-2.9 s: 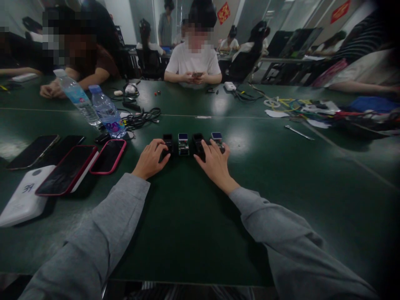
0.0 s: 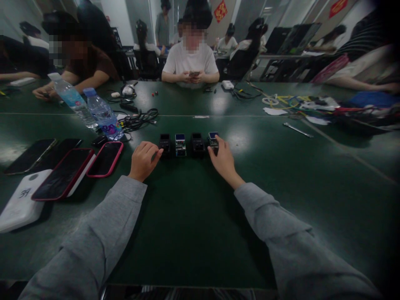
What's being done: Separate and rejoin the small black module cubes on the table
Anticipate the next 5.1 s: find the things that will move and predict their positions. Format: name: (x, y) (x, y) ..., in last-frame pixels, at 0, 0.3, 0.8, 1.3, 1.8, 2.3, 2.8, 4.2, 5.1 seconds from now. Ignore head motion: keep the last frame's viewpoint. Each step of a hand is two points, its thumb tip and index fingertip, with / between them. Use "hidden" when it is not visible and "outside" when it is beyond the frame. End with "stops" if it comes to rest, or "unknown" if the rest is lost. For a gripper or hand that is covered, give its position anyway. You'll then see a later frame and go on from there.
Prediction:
left hand: (161, 151)/(159, 154) (160, 150)/(159, 152) (165, 153)/(159, 154) (160, 153)/(155, 161) (161, 153)/(157, 159) (161, 153)/(157, 159) (161, 153)/(157, 159) (162, 155)/(161, 158) (163, 155)/(161, 159)
right hand: (211, 147)/(216, 136) (212, 148)/(216, 137) (211, 146)/(212, 136) (201, 152)/(199, 149) (202, 152)/(200, 150) (202, 152)/(200, 150) (211, 149)/(213, 138) (212, 147)/(216, 135) (212, 148)/(216, 135)

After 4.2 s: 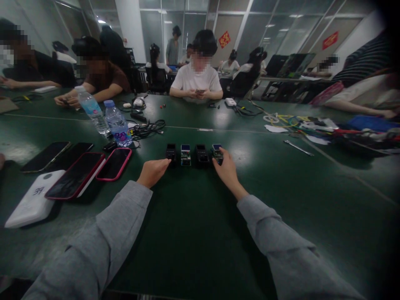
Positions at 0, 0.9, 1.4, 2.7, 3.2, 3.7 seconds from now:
circuit board module with screen: (217, 153) (218, 154) (218, 154) (313, 182) hidden hidden
right hand: (216, 159)/(220, 148) (216, 160)/(220, 148) (221, 157)/(221, 147) (304, 185)/(317, 177) unknown

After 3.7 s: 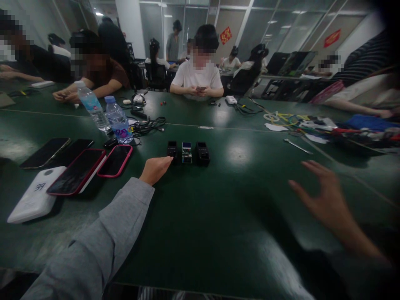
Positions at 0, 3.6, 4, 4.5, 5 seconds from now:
black plastic module shell: (202, 153) hidden hidden (231, 162) (215, 153)
left hand: (171, 161)/(169, 164) (173, 159)/(166, 146) (177, 163)/(172, 149) (178, 165)/(174, 152) (177, 164)/(174, 153)

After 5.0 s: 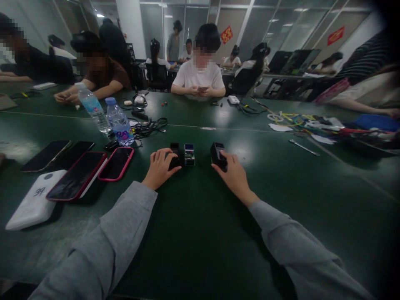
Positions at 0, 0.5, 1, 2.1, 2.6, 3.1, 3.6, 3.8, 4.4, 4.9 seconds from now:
circuit board module with screen: (189, 154) (189, 154) (189, 154) (197, 156) stops
left hand: (179, 167)/(176, 156) (179, 167)/(177, 157) (179, 167)/(177, 157) (178, 166)/(179, 160) (179, 167)/(185, 158) (179, 166)/(182, 161) stops
right hand: (214, 164)/(222, 152) (215, 165)/(220, 154) (207, 171)/(208, 155) (198, 169)/(193, 162) (200, 168)/(192, 158) (200, 167)/(196, 157) (201, 167)/(197, 159) (200, 167)/(197, 159) (202, 166)/(198, 158) (216, 163)/(217, 152)

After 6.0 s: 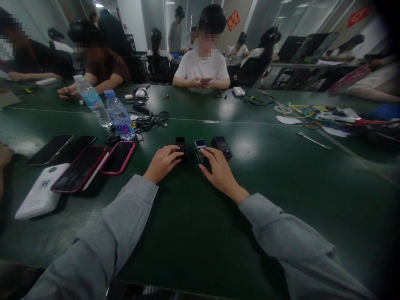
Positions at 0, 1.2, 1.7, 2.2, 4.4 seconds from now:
circuit board module with screen: (201, 151) (227, 185) (293, 203) outside hidden
left hand: (179, 162)/(184, 154) (181, 164)/(181, 158) (184, 167)/(187, 161) (178, 156)/(182, 151) (174, 153)/(178, 151)
right hand: (203, 166)/(202, 150) (226, 196)/(225, 179) unknown

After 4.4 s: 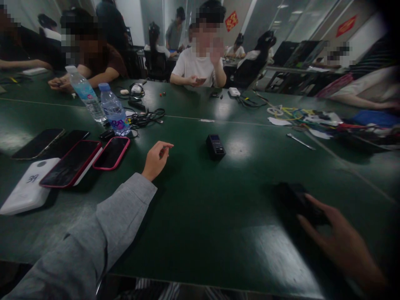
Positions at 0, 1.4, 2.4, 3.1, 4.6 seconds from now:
left hand: (169, 148)/(173, 146) (180, 162)/(181, 156) (181, 164)/(182, 159) (180, 161)/(180, 157) (179, 161)/(179, 157)

